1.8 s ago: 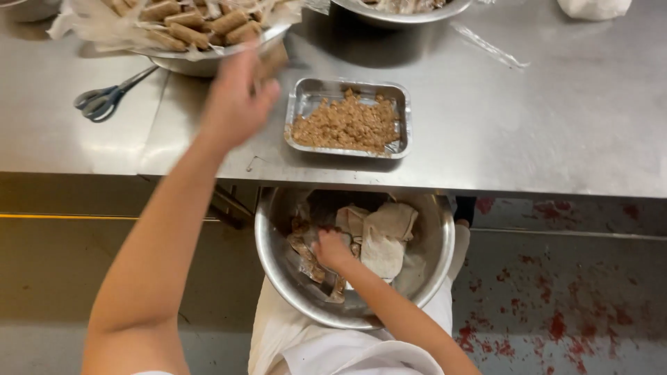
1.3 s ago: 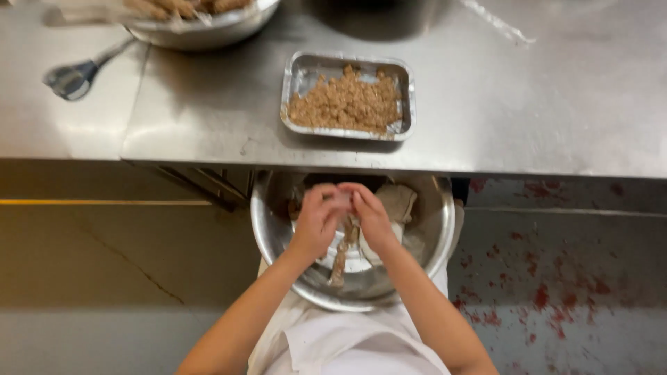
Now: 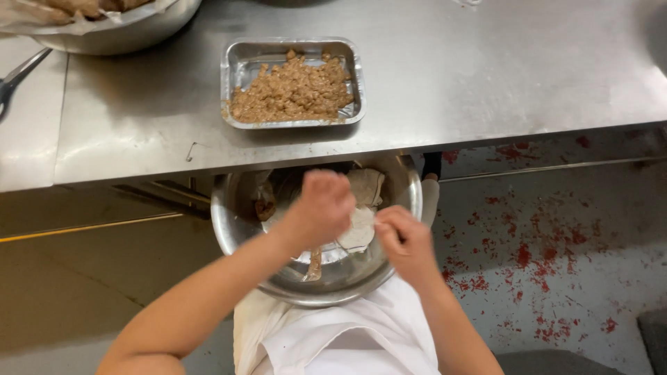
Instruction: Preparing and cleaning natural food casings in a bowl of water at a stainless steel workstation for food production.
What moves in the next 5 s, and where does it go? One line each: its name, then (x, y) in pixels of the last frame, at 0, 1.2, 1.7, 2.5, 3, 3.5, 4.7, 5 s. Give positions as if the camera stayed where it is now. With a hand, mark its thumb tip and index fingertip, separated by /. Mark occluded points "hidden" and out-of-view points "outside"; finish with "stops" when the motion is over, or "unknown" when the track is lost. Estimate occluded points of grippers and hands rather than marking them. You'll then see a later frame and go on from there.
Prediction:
stuffed sausage in clear casing: hidden (313, 243) (347, 219) (331, 225) (334, 212) (340, 237) (380, 223) (389, 220)
left hand: (346, 213)/(343, 209) (227, 161)/(226, 151) (191, 169)/(204, 166) (289, 183)/(299, 178) (274, 178)/(270, 165) (334, 236)/(330, 235) (380, 210)/(378, 208) (379, 191)/(371, 172)
right hand: (376, 225)/(373, 232) (322, 228)/(322, 228) (362, 201)/(360, 204) (350, 212)/(347, 213) (354, 210)/(350, 209) (340, 231)/(343, 222) (380, 223)/(375, 226) (397, 210)/(389, 210)

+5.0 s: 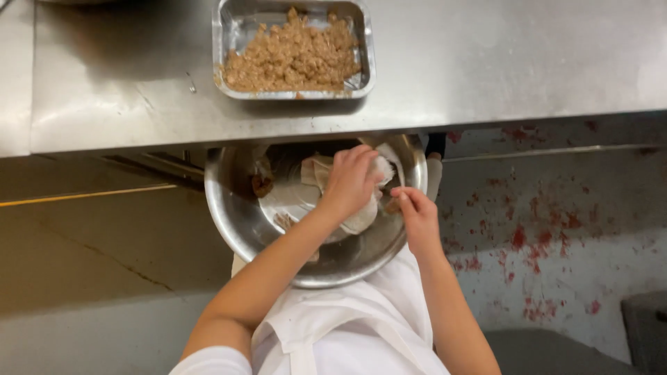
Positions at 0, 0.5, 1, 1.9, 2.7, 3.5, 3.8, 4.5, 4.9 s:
white wiping cloth: (356, 193) (348, 180) stops
stuffed sausage in clear casing: (392, 205) outside hidden hidden hidden hidden hidden hidden hidden
stuffed sausage in clear casing: (283, 221) (281, 227) (290, 219) (312, 207) (347, 193) (302, 236) (326, 206) (319, 205) (334, 203)
left hand: (384, 174)/(376, 154) (150, 3)/outside (285, 163)/(298, 169) (312, 218)/(309, 212) (335, 198)/(323, 153) (193, 88)/(181, 85) (242, 136)/(214, 114) (299, 178)/(307, 177) (313, 190)/(324, 176)
right hand: (402, 195)/(392, 194) (278, 223)/(286, 223) (289, 184)/(283, 183) (320, 212)/(319, 221) (352, 191)/(354, 199) (316, 222)/(314, 222) (352, 186)/(346, 188) (340, 189)/(336, 190) (348, 198)/(346, 200)

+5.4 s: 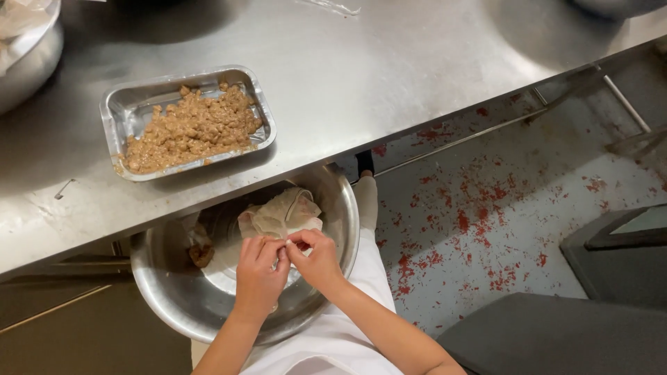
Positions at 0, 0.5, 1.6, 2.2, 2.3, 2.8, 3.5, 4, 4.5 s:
white wiping cloth: (283, 216) (283, 216) (314, 221) (295, 216) stops
stuffed sausage in clear casing: (281, 253) (289, 268) hidden (128, 166) outside hidden hidden hidden hidden
stuffed sausage in clear casing: (199, 252) (199, 252) (199, 252) (199, 252) (199, 252) (206, 253) (227, 289) (263, 288) (271, 261)
left hand: (280, 248)/(287, 248) (288, 264)/(289, 260) (311, 209)/(310, 214) (105, 184)/(102, 160) outside (211, 305)/(215, 294) (186, 226)/(204, 242) (160, 245)/(151, 232) (283, 272)/(278, 270)
right hand: (290, 246)/(285, 246) (295, 263)/(293, 265) (322, 236)/(317, 238) (242, 246)/(240, 244) (226, 255)/(228, 254) (216, 251)/(209, 246) (227, 258)/(226, 270) (258, 269)/(255, 281) (287, 266)/(288, 273)

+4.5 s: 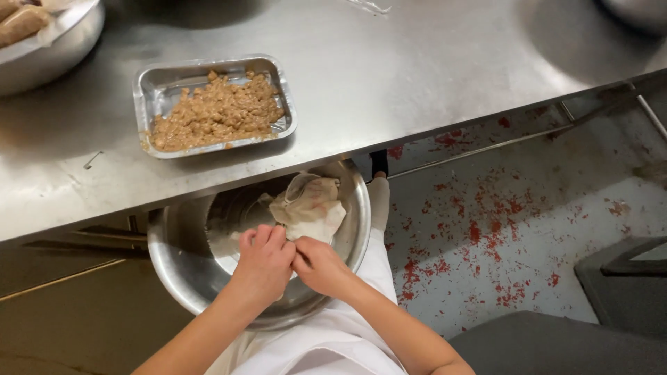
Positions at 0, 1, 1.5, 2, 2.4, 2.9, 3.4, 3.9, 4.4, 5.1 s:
stuffed sausage in clear casing: (280, 247) (297, 198) (283, 234) (265, 260) (281, 235) (265, 243) (280, 239) (288, 241) (291, 253) (324, 241)
left hand: (289, 261)/(284, 258) (302, 249)/(307, 271) (301, 225)/(297, 248) (104, 168)/(90, 144) (119, 212)/(115, 194) (247, 237)/(262, 230) (110, 163)/(114, 155) (280, 234)/(287, 236) (289, 259)/(292, 253) (319, 217)/(322, 212)
right hand: (294, 255)/(294, 262) (318, 193)/(310, 198) (305, 210)/(303, 214) (281, 240)/(277, 238) (298, 213)/(297, 219) (282, 227)/(279, 228) (292, 228)/(290, 234) (292, 235)/(283, 235) (294, 258)/(294, 258) (324, 221)/(318, 222)

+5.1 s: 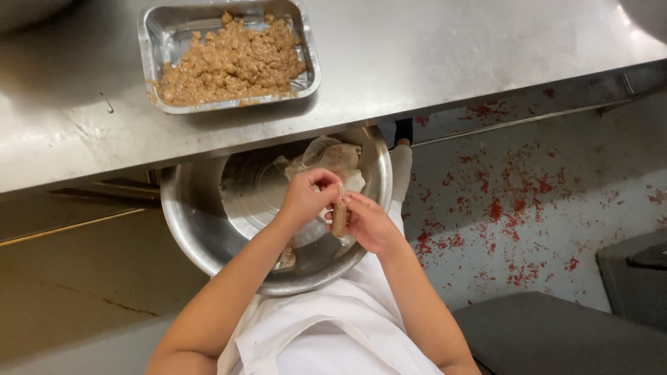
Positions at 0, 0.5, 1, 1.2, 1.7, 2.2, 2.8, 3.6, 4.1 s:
white wiping cloth: (331, 165) (338, 202) (309, 165) stops
stuffed sausage in clear casing: (340, 218) (332, 202) (325, 187) (237, 181) hidden hidden hidden hidden hidden
stuffed sausage in clear casing: hidden hidden hidden (291, 206) (292, 202) (285, 237) (301, 237) (308, 212) (313, 195)
left hand: (336, 191)/(340, 185) (343, 193)/(339, 187) (332, 204)/(320, 170) (244, 190)/(249, 173) (277, 222)/(273, 218) (255, 167)/(267, 180) (291, 220)/(301, 201) (310, 216)/(308, 212) (284, 201)/(262, 162)
right hand: (342, 197)/(335, 197) (347, 201)/(341, 203) (336, 182)/(328, 173) (290, 209)/(291, 205) (309, 191)/(301, 184) (288, 206)/(281, 216) (295, 210)/(288, 223) (333, 219)/(330, 230) (326, 198)/(325, 205)

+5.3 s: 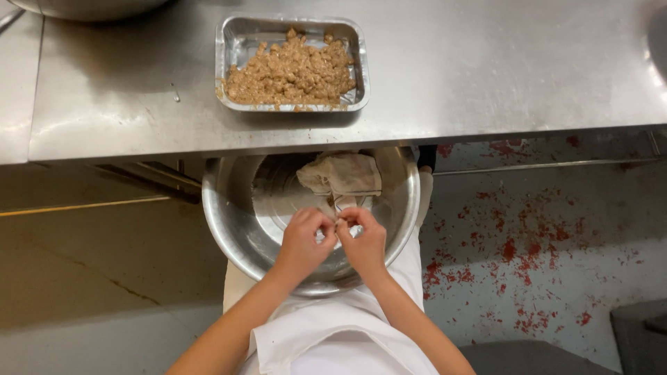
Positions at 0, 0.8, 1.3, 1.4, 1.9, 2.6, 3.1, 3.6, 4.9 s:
white wiping cloth: (342, 174) (342, 174) (336, 205) (326, 205) (272, 193) stops
stuffed sausage in clear casing: (336, 224) (365, 229) (322, 197) (294, 205) (298, 208) hidden hidden hidden hidden
stuffed sausage in clear casing: (312, 254) (312, 254) (312, 254) (312, 254) (310, 248) (334, 208) (328, 246) hidden (320, 228)
left hand: (331, 229)/(329, 231) (364, 194)/(363, 189) (328, 187)/(326, 187) (289, 189)/(295, 200) (297, 217)/(301, 200) (336, 214)/(337, 186) (303, 172)/(306, 184) (331, 223)/(340, 206) (321, 204)/(324, 215)
right hand: (341, 223)/(340, 215) (368, 208)/(362, 210) (326, 198)/(323, 205) (297, 210)/(295, 216) (319, 240)/(313, 230) (332, 203)/(326, 212) (333, 222)/(328, 231) (333, 219)/(324, 226) (327, 217)/(326, 213)

